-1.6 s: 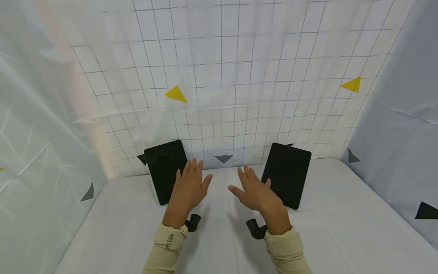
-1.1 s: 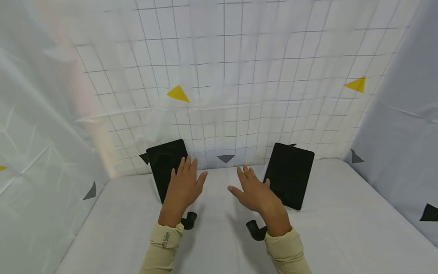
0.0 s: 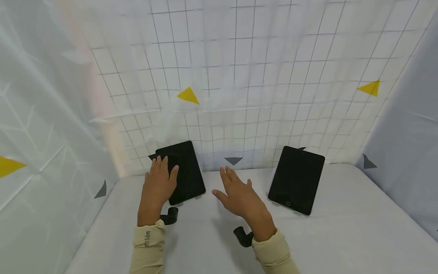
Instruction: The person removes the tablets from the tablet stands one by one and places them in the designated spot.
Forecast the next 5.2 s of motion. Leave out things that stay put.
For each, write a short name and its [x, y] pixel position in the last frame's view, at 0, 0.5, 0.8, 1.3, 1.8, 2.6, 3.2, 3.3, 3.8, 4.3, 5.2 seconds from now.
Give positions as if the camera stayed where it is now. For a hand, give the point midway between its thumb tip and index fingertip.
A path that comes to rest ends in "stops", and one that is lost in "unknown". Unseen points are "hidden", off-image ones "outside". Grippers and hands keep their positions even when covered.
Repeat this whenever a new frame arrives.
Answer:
left hand: [175, 162] [160, 167] [161, 168] [166, 171] [165, 170] [164, 170] [163, 169] [165, 168] [166, 168] [168, 165] [169, 162]
right hand: [222, 180] [213, 177] [207, 172] [203, 181] [204, 182] [204, 183] [204, 182] [206, 181] [210, 181] [210, 181] [212, 175]

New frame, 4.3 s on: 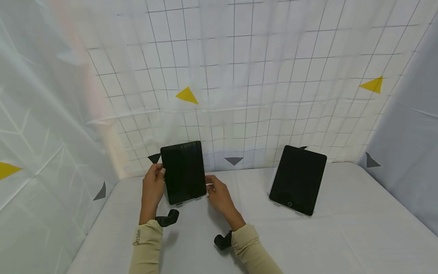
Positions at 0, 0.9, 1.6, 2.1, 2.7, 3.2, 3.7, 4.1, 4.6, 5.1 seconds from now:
black tablet: [183, 173] [186, 170] [197, 169] [213, 172] [223, 175] [230, 176] [230, 177] stops
left hand: [167, 167] [169, 163] [179, 162] [195, 161] [205, 164] [212, 165] stops
right hand: [211, 181] [212, 176] [222, 171] [236, 169] [247, 173] [254, 174] [255, 176] stops

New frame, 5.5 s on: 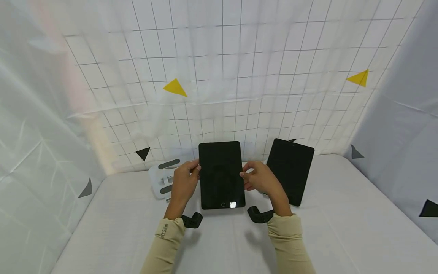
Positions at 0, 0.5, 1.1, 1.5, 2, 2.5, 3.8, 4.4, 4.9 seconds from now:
black tablet: [222, 175] [223, 177] [224, 181] [223, 182] [223, 186] [224, 188] [225, 193] [224, 196] [224, 197]
left hand: [205, 163] [205, 166] [206, 169] [206, 171] [207, 175] [208, 177] [209, 182] [211, 187] [208, 189]
right hand: [246, 174] [246, 176] [246, 180] [246, 181] [246, 184] [246, 186] [246, 191] [246, 193] [246, 194]

